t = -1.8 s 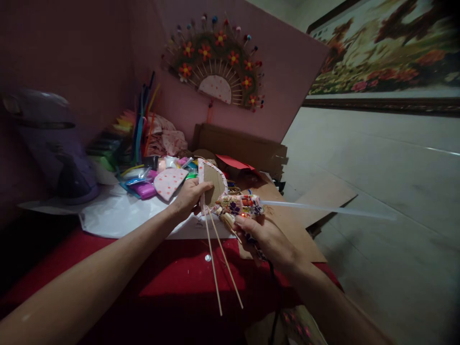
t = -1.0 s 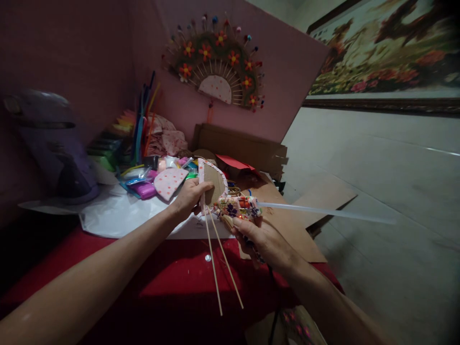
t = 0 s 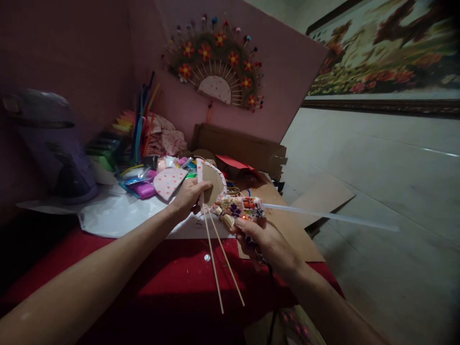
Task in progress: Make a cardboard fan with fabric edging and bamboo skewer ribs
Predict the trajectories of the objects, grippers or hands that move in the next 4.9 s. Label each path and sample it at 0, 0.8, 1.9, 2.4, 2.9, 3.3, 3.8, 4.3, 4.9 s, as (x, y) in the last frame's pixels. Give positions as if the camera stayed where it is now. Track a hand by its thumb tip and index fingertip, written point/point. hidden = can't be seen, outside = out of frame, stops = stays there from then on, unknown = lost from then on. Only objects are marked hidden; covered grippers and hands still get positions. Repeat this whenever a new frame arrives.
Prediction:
fabric-edged cardboard semicircle with skewer ribs: (211, 181) (204, 178) (192, 170) (199, 172) (202, 172) (202, 173) (201, 174) stops
floral hot glue gun: (244, 209) hidden (272, 212) stops
bamboo skewer: hidden hidden (231, 184) (252, 185) (258, 189) (259, 190) (259, 191) (254, 190) (256, 190)
left hand: (213, 183)/(210, 191) (206, 177)/(203, 184) (195, 168)/(195, 170) (206, 178)/(205, 178) (211, 180)/(208, 183) (210, 180)/(210, 183) (214, 184)/(213, 184) (213, 187)/(212, 183) (212, 188)/(213, 180)

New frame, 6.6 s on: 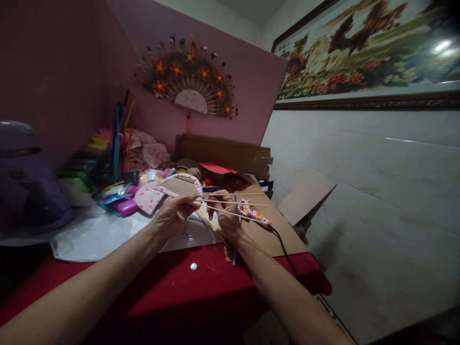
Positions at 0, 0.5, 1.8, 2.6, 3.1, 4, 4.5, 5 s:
fabric-edged cardboard semicircle with skewer ribs: (179, 187) (178, 185) (152, 180) (154, 182) (160, 183) stops
bamboo skewer: (233, 195) (231, 190) (206, 170) (209, 175) (214, 179) stops
left hand: (195, 196)/(192, 191) (192, 194)/(190, 189) (174, 183)/(170, 181) (177, 185)/(173, 181) (181, 189)/(177, 183) (182, 190)/(177, 185) (180, 189)/(178, 184) (179, 190)/(176, 185)
right hand: (209, 197)/(211, 198) (219, 191)/(215, 196) (211, 197)/(208, 201) (209, 205)/(205, 205) (210, 202)/(205, 205) (209, 202)/(205, 206) (209, 199)/(205, 207) (209, 201)/(205, 210)

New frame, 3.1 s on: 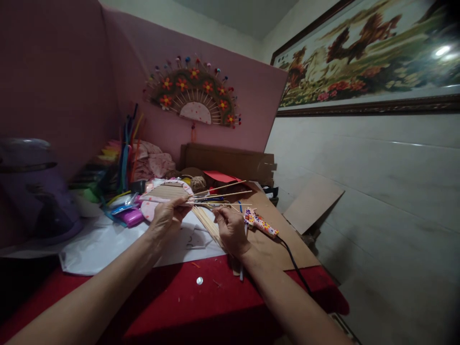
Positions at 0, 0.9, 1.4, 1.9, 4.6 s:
fabric-edged cardboard semicircle with skewer ribs: (167, 194) (169, 193) (170, 191) (169, 192) (179, 197)
bamboo skewer: (219, 188) (223, 191) (223, 188) (221, 189) (229, 203)
left hand: (187, 198)/(184, 193) (188, 199)/(183, 195) (186, 199)/(184, 194) (184, 200)/(183, 195) (195, 206)/(192, 203)
right hand: (216, 212)/(211, 215) (215, 212)/(211, 216) (215, 209)/(211, 216) (215, 211)/(211, 220) (225, 221)/(220, 216)

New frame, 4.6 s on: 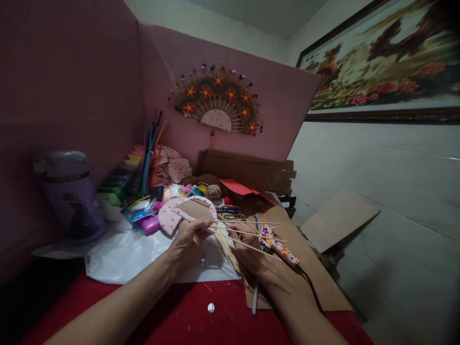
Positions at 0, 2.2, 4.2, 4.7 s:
right hand: (243, 244)/(237, 237) (240, 247)/(229, 242) unknown

